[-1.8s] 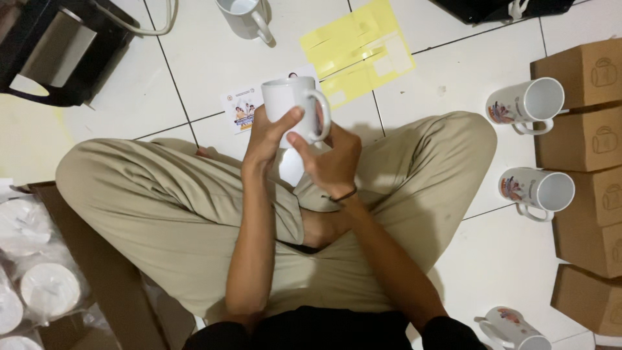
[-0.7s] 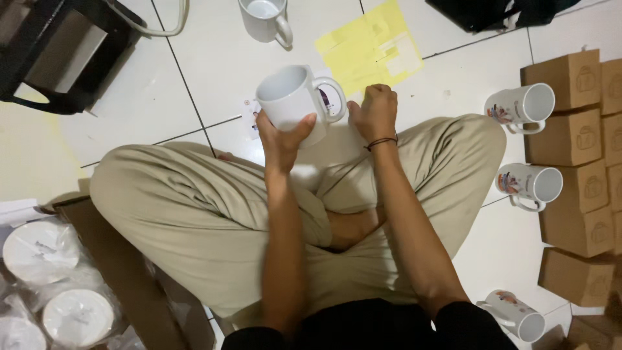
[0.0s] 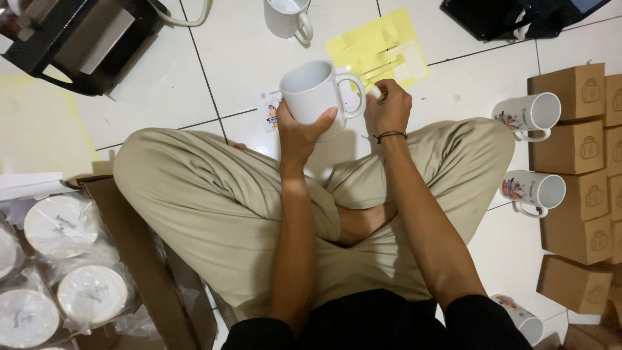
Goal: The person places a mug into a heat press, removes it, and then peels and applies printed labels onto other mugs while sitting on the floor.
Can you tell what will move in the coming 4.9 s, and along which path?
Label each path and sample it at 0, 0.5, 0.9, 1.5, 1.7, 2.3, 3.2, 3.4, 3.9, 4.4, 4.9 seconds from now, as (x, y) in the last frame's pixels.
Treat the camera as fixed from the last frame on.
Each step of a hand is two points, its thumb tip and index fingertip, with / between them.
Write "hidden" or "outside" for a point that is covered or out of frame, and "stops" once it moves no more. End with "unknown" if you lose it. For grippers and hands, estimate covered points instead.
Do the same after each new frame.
small strip of tape: (374, 91) (373, 97) (372, 103) (353, 106) (353, 100) (343, 101) hidden hidden hidden hidden hidden
left hand: (339, 117)/(301, 102) (342, 116)/(304, 100) (343, 106)/(310, 94) (348, 110)/(321, 91) (343, 111)/(320, 92) (342, 110)/(319, 89) (351, 110)/(315, 92) (339, 116)/(318, 94) (345, 112)/(303, 91) stops
right hand: (369, 102)/(378, 91) (368, 108)/(373, 104) (379, 115)/(383, 113) (355, 118)/(365, 87) (354, 113)/(363, 83) (342, 107)/(380, 70) (349, 98)/(364, 83) (370, 93)/(373, 81) (360, 115)/(373, 102) (361, 111)/(368, 103) (359, 119)/(364, 116)

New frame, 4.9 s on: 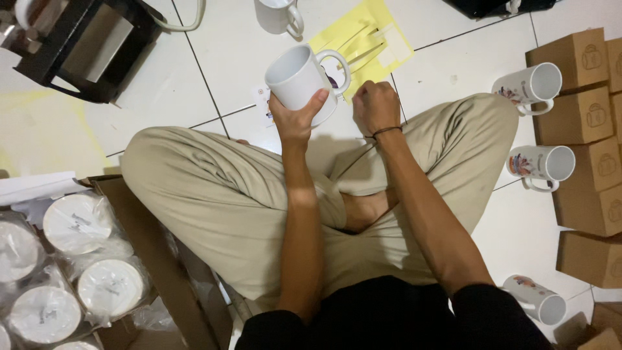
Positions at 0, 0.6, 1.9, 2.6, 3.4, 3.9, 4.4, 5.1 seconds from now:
white mug wrapped in transfer paper: (300, 84) (289, 93) (235, 209) (266, 202) (389, 120) (404, 137) (400, 130) (397, 129)
small strip of tape: hidden (372, 95) (313, 208) (341, 205) hidden hidden hidden hidden
left hand: (334, 92)/(290, 78) (316, 113)/(270, 86) (264, 260)/(280, 154) (290, 258)/(306, 150) (409, 158)/(372, 83) (407, 175)/(406, 118) (400, 174)/(397, 126) (395, 170)/(395, 135)
right hand: (354, 105)/(358, 101) (379, 103)/(386, 95) (307, 196)/(313, 194) (319, 173)/(326, 154) (460, 117)/(437, 124) (418, 131)/(420, 138) (404, 130)/(405, 141) (413, 125)/(412, 142)

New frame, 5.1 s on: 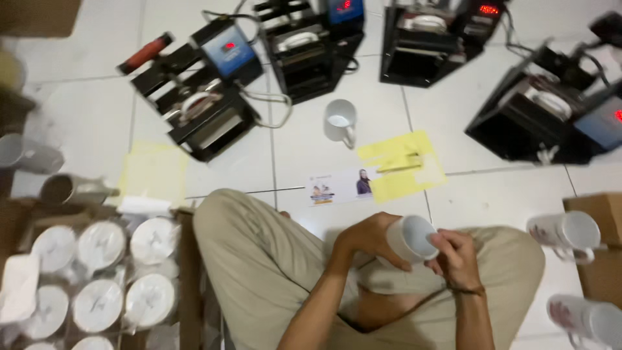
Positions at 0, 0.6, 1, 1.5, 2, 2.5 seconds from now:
white mug wrapped in transfer paper: (412, 239) (278, 142) (277, 138) stops
left hand: (406, 275)/(413, 245) (247, 108)/(241, 108) (257, 107)/(262, 109) (281, 121)/(282, 119) (332, 156)/(334, 153) (340, 163)/(339, 162)
right hand: (433, 240)/(432, 256) (298, 146)/(307, 161) (290, 139)/(297, 152) (315, 171)/(324, 166) (361, 201)/(368, 190) (361, 201)/(369, 188)

